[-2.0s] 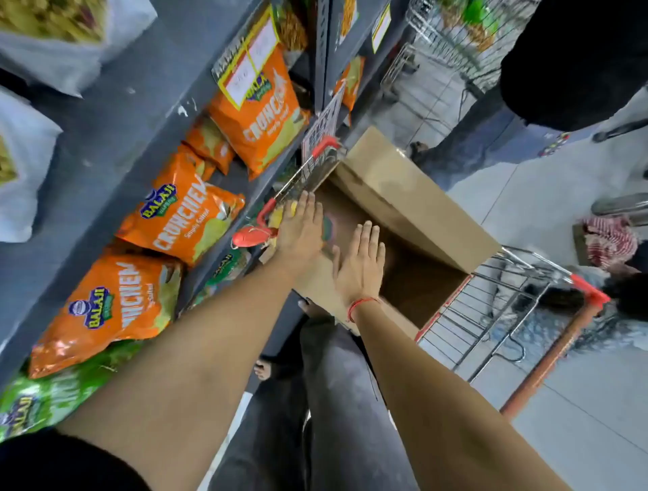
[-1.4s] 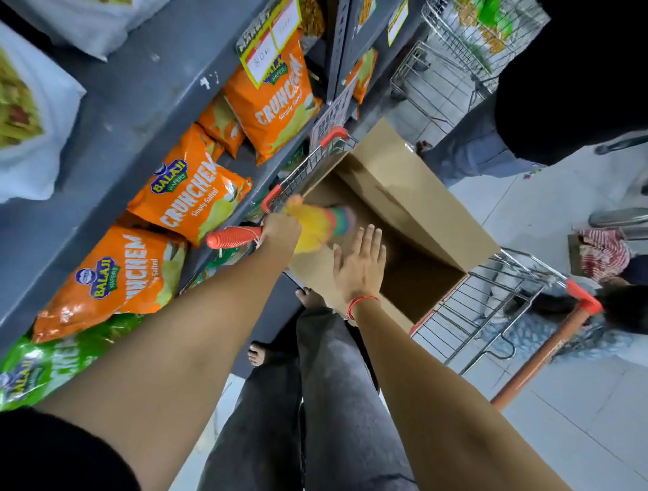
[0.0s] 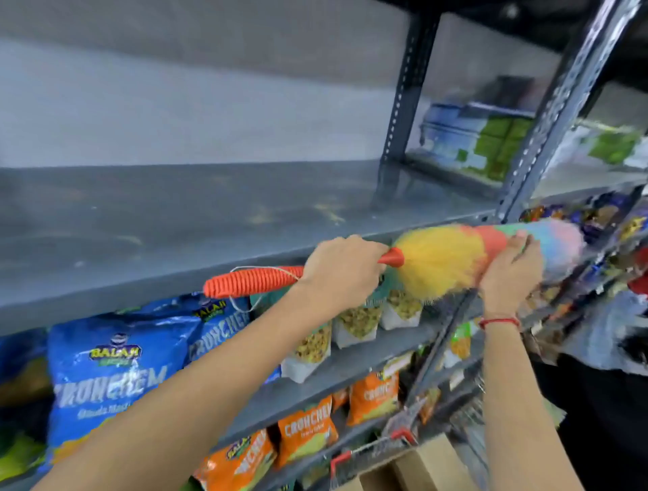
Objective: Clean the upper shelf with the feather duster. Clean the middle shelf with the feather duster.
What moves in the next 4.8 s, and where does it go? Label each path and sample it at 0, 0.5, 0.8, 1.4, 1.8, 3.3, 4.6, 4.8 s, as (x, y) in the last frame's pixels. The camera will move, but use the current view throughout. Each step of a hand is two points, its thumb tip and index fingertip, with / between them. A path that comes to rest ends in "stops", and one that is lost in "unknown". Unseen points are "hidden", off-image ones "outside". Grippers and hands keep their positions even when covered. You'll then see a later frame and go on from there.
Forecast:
rainbow feather duster with red handle: (430, 260) (337, 222) (342, 191) (357, 202) (286, 197) (316, 228) (93, 278) (63, 268)
left hand: (384, 259)/(390, 252) (296, 228)/(299, 228) (304, 201)/(296, 203) (324, 208)/(310, 211) (252, 216)/(241, 211) (286, 240)/(270, 241) (19, 325)/(32, 368) outside

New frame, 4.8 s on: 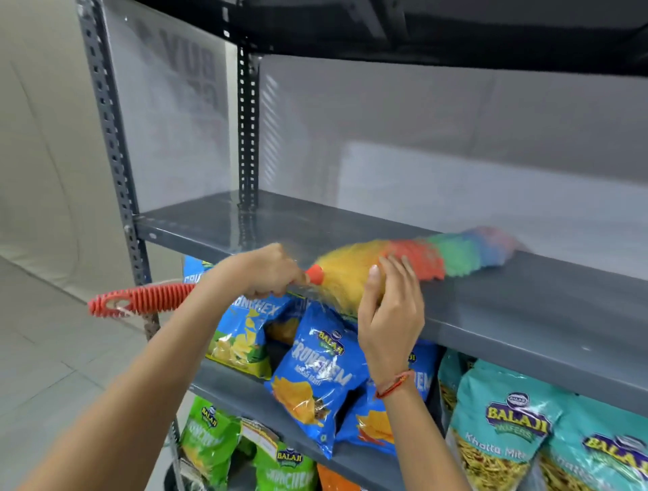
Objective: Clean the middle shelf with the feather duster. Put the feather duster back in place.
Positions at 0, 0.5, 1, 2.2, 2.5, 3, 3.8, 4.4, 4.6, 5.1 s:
rainbow feather duster with red handle: (342, 272) (322, 266) (147, 219) (163, 203) (177, 216) (177, 203) (161, 229) (178, 214) (176, 225) (308, 276)
left hand: (310, 277)/(295, 289) (287, 272)/(275, 284) (116, 239)/(106, 239) (143, 218)/(133, 223) (153, 220)/(140, 230) (153, 229)/(155, 231) (121, 228)/(109, 239) (145, 235)/(142, 240) (143, 236)/(135, 243) (283, 278)/(297, 279)
right hand: (380, 268)/(380, 260) (362, 271)/(362, 270) (342, 273)/(343, 284) (242, 271)/(257, 266) (242, 272)/(258, 265) (242, 272)/(258, 265) (243, 273)/(258, 264) (241, 275)/(258, 266) (240, 277)/(257, 270) (327, 239)/(334, 243)

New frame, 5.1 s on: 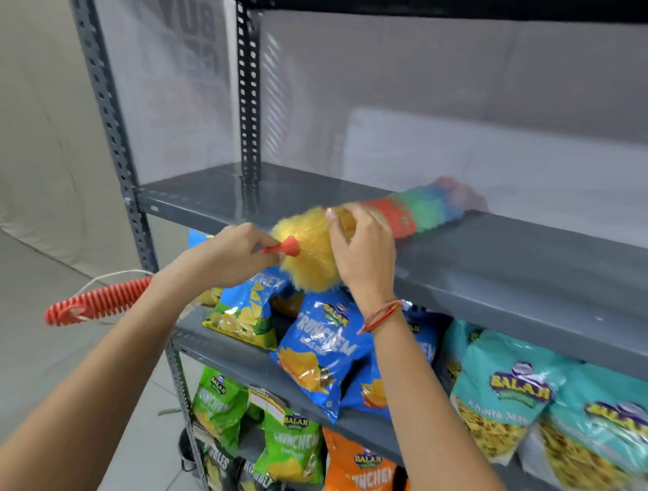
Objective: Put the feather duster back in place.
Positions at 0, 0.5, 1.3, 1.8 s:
rainbow feather duster with red handle: (312, 246) (564, 361) outside outside
left hand: (286, 249)/(301, 250) (524, 354)/(538, 361) outside outside
right hand: (332, 207)/(339, 211) (585, 286)/(577, 295) outside outside

